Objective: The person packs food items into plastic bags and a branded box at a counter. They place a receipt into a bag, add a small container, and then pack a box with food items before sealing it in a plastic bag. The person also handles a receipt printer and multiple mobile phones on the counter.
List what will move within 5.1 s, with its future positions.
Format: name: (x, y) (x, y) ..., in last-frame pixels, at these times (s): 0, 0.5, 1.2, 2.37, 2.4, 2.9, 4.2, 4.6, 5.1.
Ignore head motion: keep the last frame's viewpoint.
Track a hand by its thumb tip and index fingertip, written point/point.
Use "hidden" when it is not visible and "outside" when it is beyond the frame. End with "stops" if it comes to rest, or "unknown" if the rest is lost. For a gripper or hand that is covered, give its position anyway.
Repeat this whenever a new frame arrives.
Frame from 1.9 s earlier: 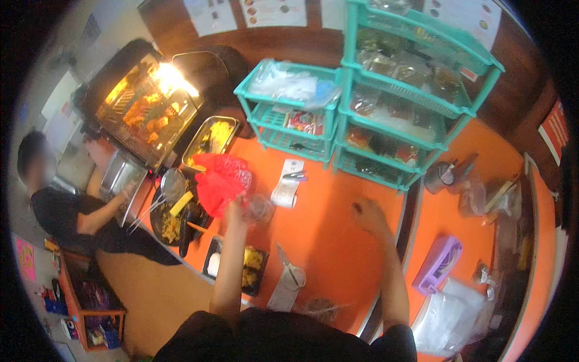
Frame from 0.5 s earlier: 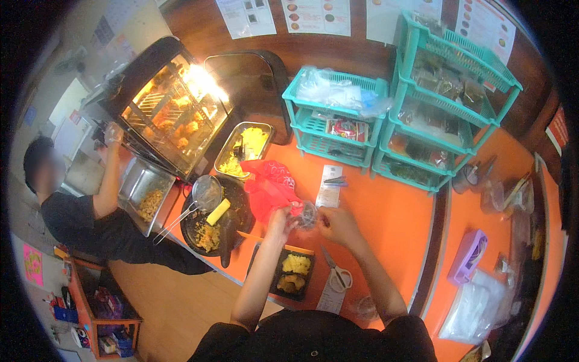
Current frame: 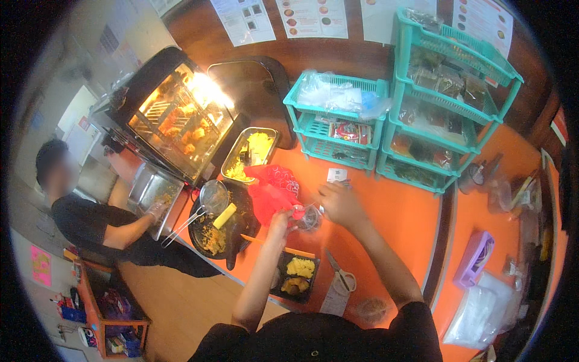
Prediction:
red tote bag: (273, 194) (277, 194) (277, 193) (279, 189) (279, 189) (275, 187) (253, 198) stops
green drink cup in clear bag: (309, 218) (315, 219) (316, 222) (317, 220) (317, 220) (313, 215) (291, 224) (293, 224) hidden
left hand: (293, 208)/(298, 207) (295, 217)/(299, 211) (293, 222)/(292, 217) (292, 214)/(293, 210) (292, 214)/(293, 210) (295, 214)/(298, 211) (305, 213)/(306, 209) (307, 215)/(301, 210) (311, 213)/(304, 212)
right hand: (321, 205)/(317, 197) (311, 207)/(305, 199) (307, 209)/(305, 204) (300, 210)/(298, 208) (299, 210)/(298, 208) (302, 210)/(301, 208) (309, 210)/(308, 206) (311, 211)/(310, 208) (314, 213)/(313, 209)

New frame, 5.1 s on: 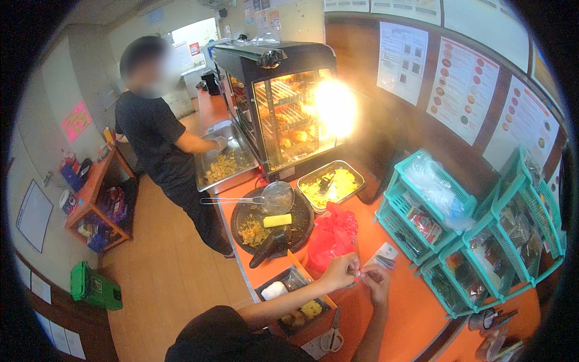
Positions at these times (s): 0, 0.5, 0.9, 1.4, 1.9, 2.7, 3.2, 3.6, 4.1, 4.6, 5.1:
long order receipt: (384, 258) (384, 258) (384, 258) (384, 258) (384, 258) (384, 258) (382, 258) (391, 284) (387, 317) (376, 324) (399, 276)
small stapler: (385, 262) (385, 262) (385, 262) (385, 262) (385, 262) (385, 262) (385, 262) (385, 262) (385, 262) (395, 305) (419, 277)
left hand: (360, 273)/(355, 269) (365, 272)/(361, 266) (365, 269)/(364, 266) (364, 274)/(365, 268) (356, 276)/(360, 269) (353, 278)/(357, 269) (351, 264)/(355, 253) (363, 310)/(369, 307) (377, 324)/(382, 312) (380, 323)/(384, 318) (392, 297)/(401, 265)
right hand: (362, 275)/(364, 272) (361, 273)/(362, 272) (367, 270)/(369, 269) (370, 268)/(371, 269) (367, 272)/(365, 266) (361, 268)/(356, 272) (367, 272)/(372, 265) (378, 296)/(384, 286) (377, 328)/(383, 319) (394, 311)/(405, 303) (410, 275)/(410, 267)

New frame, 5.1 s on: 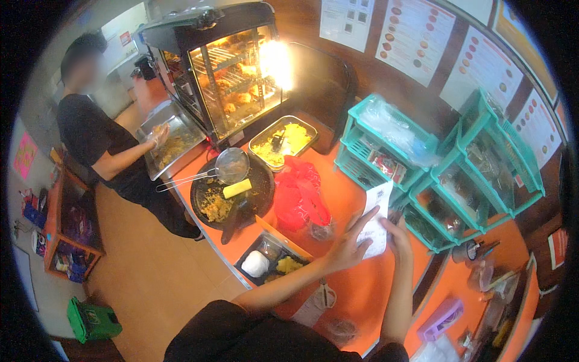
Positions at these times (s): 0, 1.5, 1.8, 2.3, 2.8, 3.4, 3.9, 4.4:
red tote bag: (299, 194) (299, 206) (301, 207) (301, 209) (299, 209) (299, 206) (298, 204) (303, 197)
long order receipt: (375, 220) (311, 185) (306, 185) (308, 189) (305, 188) (306, 193) (305, 184) (311, 183)
small stapler: (394, 217) (301, 142) (274, 150) (281, 154) (291, 150) (284, 160) (322, 132) (363, 235)
left hand: (374, 242)/(375, 208) (295, 175)/(287, 174) (296, 174)/(289, 173) (293, 174)/(288, 175) (290, 182)/(284, 183) (289, 181)/(281, 182) (289, 182)/(280, 182) (281, 200)/(289, 181)
right hand: (385, 217)/(383, 209) (286, 143)/(277, 147) (258, 159)/(270, 167) (265, 167)/(277, 165) (274, 157)/(280, 160) (268, 166)/(277, 170) (311, 129)/(302, 140) (356, 237)/(363, 231)

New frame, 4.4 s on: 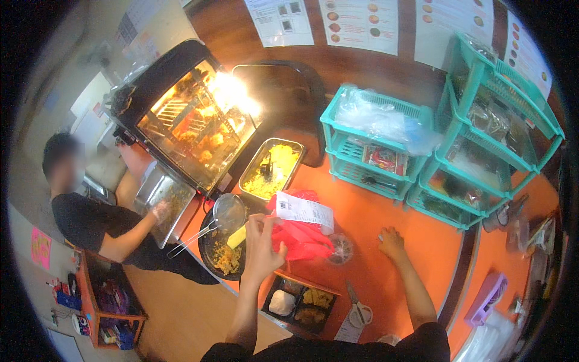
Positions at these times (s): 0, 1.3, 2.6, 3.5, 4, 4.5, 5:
red tote bag: (301, 233) (304, 210) hidden hidden hidden hidden hidden
green drink cup in clear bag: (339, 249) (339, 249) (442, 327) hidden hidden hidden hidden
left hand: (280, 243)/(279, 223) (278, 226)/(275, 193) (416, 270)/(456, 269) unknown
right hand: (377, 240)/(384, 231) (274, 205)/(280, 212) unknown

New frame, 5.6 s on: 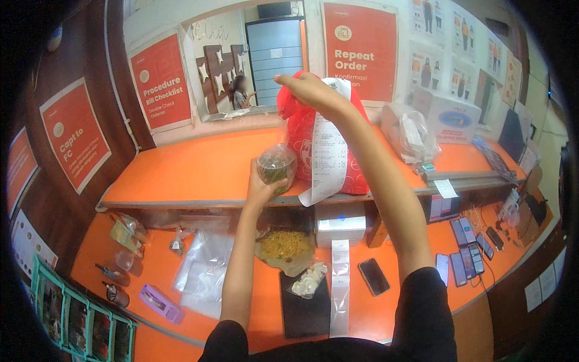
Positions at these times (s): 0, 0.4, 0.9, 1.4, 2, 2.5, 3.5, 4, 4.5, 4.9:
red tote bag: (330, 140) (303, 145) (318, 151) (334, 135) (330, 139) (328, 140) stops
left hand: (288, 182)/(267, 155) (298, 181)/(280, 156) (298, 191)/(271, 169) (295, 194)/(279, 176) (288, 200)/(262, 178) (304, 201)/(253, 180) (260, 208)/(243, 188) (256, 210)/(234, 192) (278, 210)/(240, 187) (316, 189)/(261, 169)
right hand: (273, 80)/(285, 101) (318, 85)/(313, 82) (335, 128)/(333, 124) (384, 137)/(374, 137) (368, 140)/(348, 142) (374, 142)/(357, 142) (425, 231)/(434, 220) (424, 231)/(434, 220) (430, 228)/(438, 223) (365, 190)/(379, 157)

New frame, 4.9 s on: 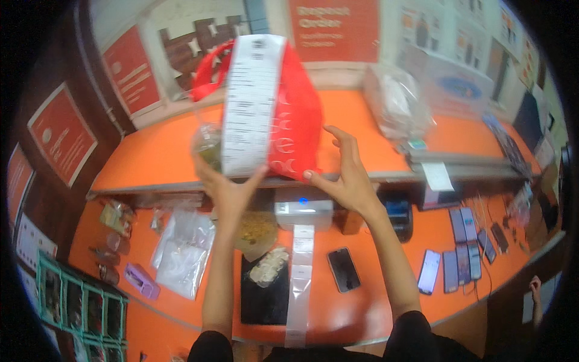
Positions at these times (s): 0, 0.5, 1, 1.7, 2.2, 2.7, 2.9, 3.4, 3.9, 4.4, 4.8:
red tote bag: (270, 113) (249, 99) (233, 94) stops
green drink cup in clear bag: (209, 149) (204, 135) (197, 132) (200, 127) stops
large clear plastic bag: hidden hidden hidden hidden (176, 267) (180, 261) (184, 260) (171, 264) (94, 239) (155, 350) outside
small crumpled clear plastic bag: hidden hidden hidden (208, 216) (156, 213) (143, 227) stops
stack of clear plastic bags: (184, 253) (184, 253) (184, 253) (184, 253) (176, 256) (167, 248) (169, 247) (177, 243) (186, 256) (177, 257) (177, 257)
left hand: (260, 170)/(192, 153) (258, 152)/(201, 129) (243, 149)/(191, 122) (209, 308)/(200, 303) (198, 285)/(187, 280) (155, 249)/(151, 251) (161, 243)/(155, 245) (177, 254)/(172, 256) (184, 266)/(176, 263) outside/(142, 345) outside
right hand: (309, 174)/(333, 130) (258, 143)/(286, 113) (245, 129)/(269, 107) (196, 236)/(192, 228) (178, 219)/(170, 205) (200, 253)/(199, 250) (207, 250)/(206, 247) (183, 245)/(185, 244) (84, 198)/(92, 199) (147, 331)/(147, 338) outside

